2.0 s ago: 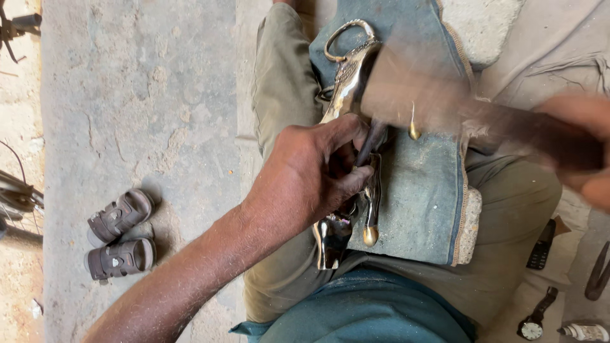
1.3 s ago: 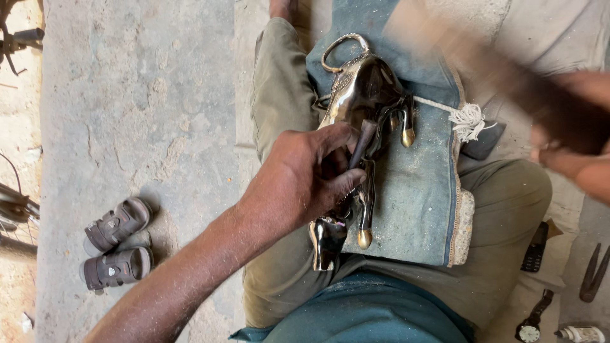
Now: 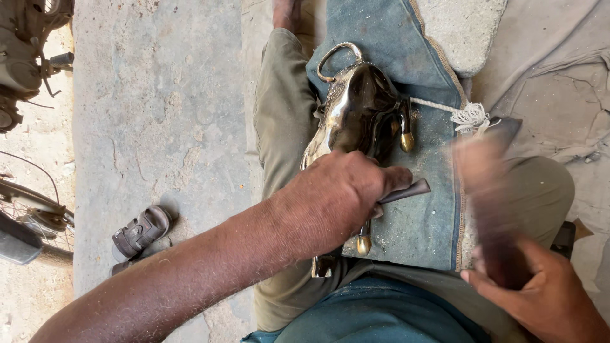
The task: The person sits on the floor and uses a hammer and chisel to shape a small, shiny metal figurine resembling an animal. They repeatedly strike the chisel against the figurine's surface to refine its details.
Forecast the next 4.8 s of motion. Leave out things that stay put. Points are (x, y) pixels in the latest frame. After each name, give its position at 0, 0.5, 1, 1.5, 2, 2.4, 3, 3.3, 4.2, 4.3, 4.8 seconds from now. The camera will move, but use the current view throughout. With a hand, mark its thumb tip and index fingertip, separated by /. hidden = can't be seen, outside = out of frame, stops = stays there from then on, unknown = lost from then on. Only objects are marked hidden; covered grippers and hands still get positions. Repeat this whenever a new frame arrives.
dark metal chisel: (401, 192) (398, 198) (400, 211) (397, 202) (403, 208) (399, 202) (397, 209) (396, 192) (379, 187) (378, 187) (281, 153)
wooden mallet stick: (491, 214) (466, 237) (464, 251) (484, 241) (506, 253) (504, 244) (556, 249) (553, 229) (596, 205) outside outside
left hand: (377, 208)/(413, 178) (381, 207)/(416, 184) (378, 224)/(405, 206) (371, 228)/(415, 193) (374, 230)/(417, 203) (374, 227)/(405, 197) (365, 230)/(397, 205) (371, 223)/(401, 191) (361, 214)/(386, 181) (361, 213)/(398, 178) (285, 175)/(288, 146)
right hand: (472, 287)/(481, 262) (456, 295)/(468, 265) (455, 304)/(469, 276) (467, 296)/(479, 271) (480, 301)/(494, 276) (481, 298)/(500, 283) (505, 296)/(511, 262) (513, 275)/(532, 262) (578, 266)/(608, 250) (597, 253)/outside (582, 221)/(581, 224)

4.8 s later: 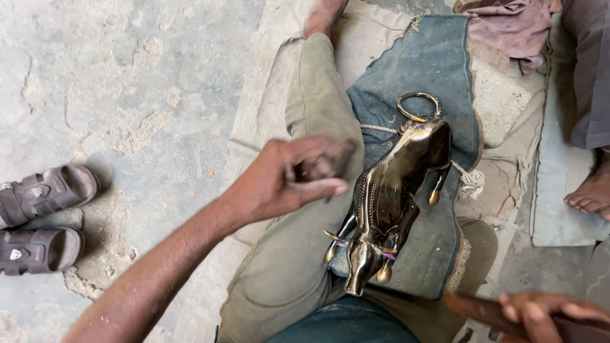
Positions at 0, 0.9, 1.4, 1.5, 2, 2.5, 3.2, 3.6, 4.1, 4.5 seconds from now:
dark metal chisel: (340, 167) (439, 210) (452, 233) (451, 238) (445, 227) (444, 216) (439, 211) (438, 208) (431, 210) (433, 204)
wooden mallet stick: (534, 320) (536, 234) (530, 304) (486, 269) (531, 257) (489, 249) (493, 221) (473, 220) (461, 228) (527, 193)
left hand: (341, 190)/(347, 162) (420, 232)/(433, 208) (435, 238)/(468, 221) (432, 243)/(469, 232) (428, 236)/(458, 218) (423, 235)/(451, 205) (422, 232)/(442, 205) (428, 230)/(448, 202) (420, 230)/(434, 201) (426, 228)/(440, 194)
right hand: (522, 281)/(519, 283) (474, 266)/(492, 256) (476, 297)/(493, 285) (478, 295)/(491, 284) (477, 285)/(491, 266) (483, 277)/(492, 259) (482, 262)/(487, 257) (467, 255)/(472, 252) (473, 255)/(477, 247) (491, 251)/(487, 236)

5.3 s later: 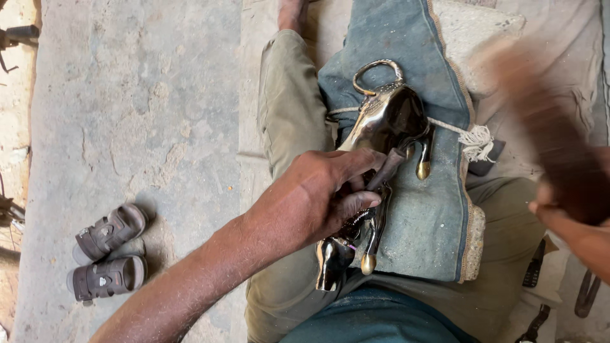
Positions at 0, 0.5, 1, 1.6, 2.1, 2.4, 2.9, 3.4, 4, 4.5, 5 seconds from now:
dark metal chisel: (384, 171) (372, 164) (394, 176) (398, 181) (403, 185) (403, 183) (401, 186) (398, 185) (393, 184) (406, 191) (396, 188)
wooden mallet stick: (551, 133) (569, 247) (577, 170) (512, 203) (552, 193) (588, 186) (530, 208) (541, 218) (604, 280) (526, 238) (600, 222)
left hand: (378, 203)/(383, 167) (373, 199)/(375, 171) (379, 206)/(396, 162) (385, 213)/(406, 176) (384, 213)/(405, 180) (387, 212)/(415, 172) (381, 211)/(417, 176) (376, 210)/(405, 177) (386, 215)/(428, 175) (376, 217)/(404, 188) (381, 217)/(428, 181)
right hand: (502, 210)/(500, 190) (513, 224)/(542, 200) (507, 235)/(527, 207) (506, 257)/(522, 230) (510, 259)/(525, 244) (517, 257)/(527, 239) (527, 268)/(538, 245) (537, 261)/(551, 242) (527, 257)/(539, 242) (509, 277)/(523, 245) (514, 288)/(534, 279)

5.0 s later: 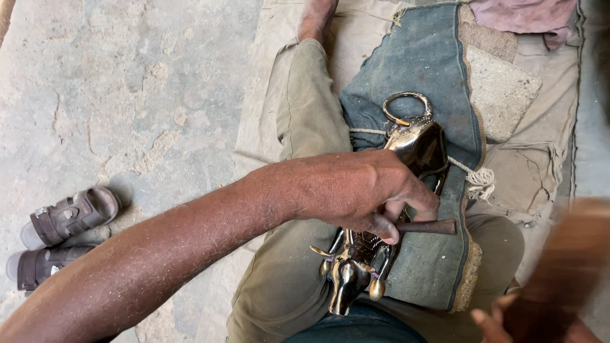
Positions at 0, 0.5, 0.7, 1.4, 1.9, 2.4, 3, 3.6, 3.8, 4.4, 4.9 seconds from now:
dark metal chisel: (423, 227) (424, 222) (426, 222) (424, 216) (424, 209) (425, 204) (422, 199) (422, 191) (421, 190) (421, 181) (419, 177)
wooden mallet stick: (562, 272) (573, 269) (571, 275) (517, 262) (547, 258) (595, 282) outside (546, 239) (547, 239) outside (560, 223)
left hand: (405, 253)/(456, 226) (386, 242)/(415, 219) (395, 240)/(434, 214) (395, 238)/(430, 214) (401, 235)/(438, 207) (397, 225)/(436, 195) (398, 227)/(438, 195) (401, 217)/(430, 193) (396, 213)/(431, 187) (398, 209)/(432, 179) (395, 201)/(431, 169)
right hand: (482, 322)/(501, 315) (489, 320)/(495, 294) (479, 325)/(500, 327) (512, 317)/(528, 295) (515, 308)/(533, 294) (520, 300)/(532, 289) (518, 268)/(522, 267) (519, 294)/(540, 276) (521, 281)/(549, 265) (537, 276)/(561, 269) (550, 276)/(562, 258)

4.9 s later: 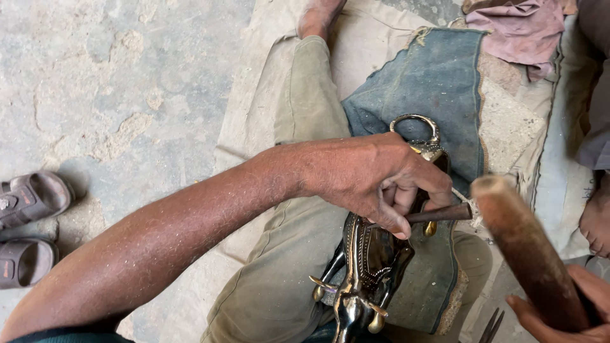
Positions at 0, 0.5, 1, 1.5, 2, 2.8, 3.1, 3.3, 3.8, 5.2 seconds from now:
dark metal chisel: (433, 215) (401, 138) (293, 218) (423, 268) (439, 290) (438, 284) (442, 279) (448, 297) (450, 303) (448, 303)
wooden mallet stick: (529, 252) (545, 335) (543, 321) (538, 312) (529, 317) (456, 268) (512, 311) (516, 289) (519, 308) (492, 306)
left hand: (406, 238)/(445, 208) (398, 186)/(408, 138) (309, 235)/(297, 221) (424, 300)/(418, 277) (429, 309)/(442, 280) (425, 307)/(440, 269) (424, 305)/(437, 270) (433, 317)/(453, 287) (434, 318)/(459, 293) (429, 323)/(455, 297)
right hand: (516, 301)/(527, 284) (541, 282)/(562, 280) (432, 276)/(456, 276) (438, 282)/(457, 278) (472, 319)/(496, 303) (474, 307)/(477, 304) (492, 310)/(486, 308) (478, 316)/(479, 309) (482, 323)/(487, 309) outside/(501, 333)

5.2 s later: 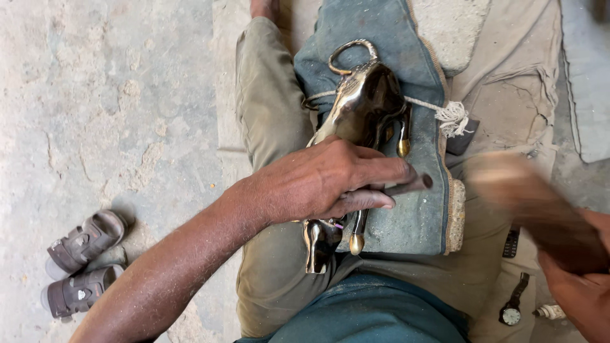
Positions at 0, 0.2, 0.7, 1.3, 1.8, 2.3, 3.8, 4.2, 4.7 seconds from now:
dark metal chisel: (406, 186) (403, 194) (399, 193) (398, 185) (396, 190) (396, 189) (398, 188) (403, 199) (400, 190)
wooden mallet stick: (539, 212) (523, 219) (513, 206) (551, 180) (492, 195) (541, 181) (543, 184) (496, 199) (520, 194)
left hand: (392, 210)/(412, 179) (391, 213)/(409, 186) (396, 213)/(414, 192) (394, 205)/(406, 169) (392, 211)/(403, 173) (390, 212)/(399, 180) (395, 212)/(403, 176) (396, 220)/(404, 188) (395, 219)/(402, 186)
right hand: (551, 255)/(557, 236) (546, 252)/(554, 238) (557, 247)/(567, 232) (514, 245)/(525, 231) (523, 234)/(531, 210) (534, 236)/(540, 217) (525, 236)/(532, 220) (524, 247)/(531, 224) (512, 243)/(523, 220)

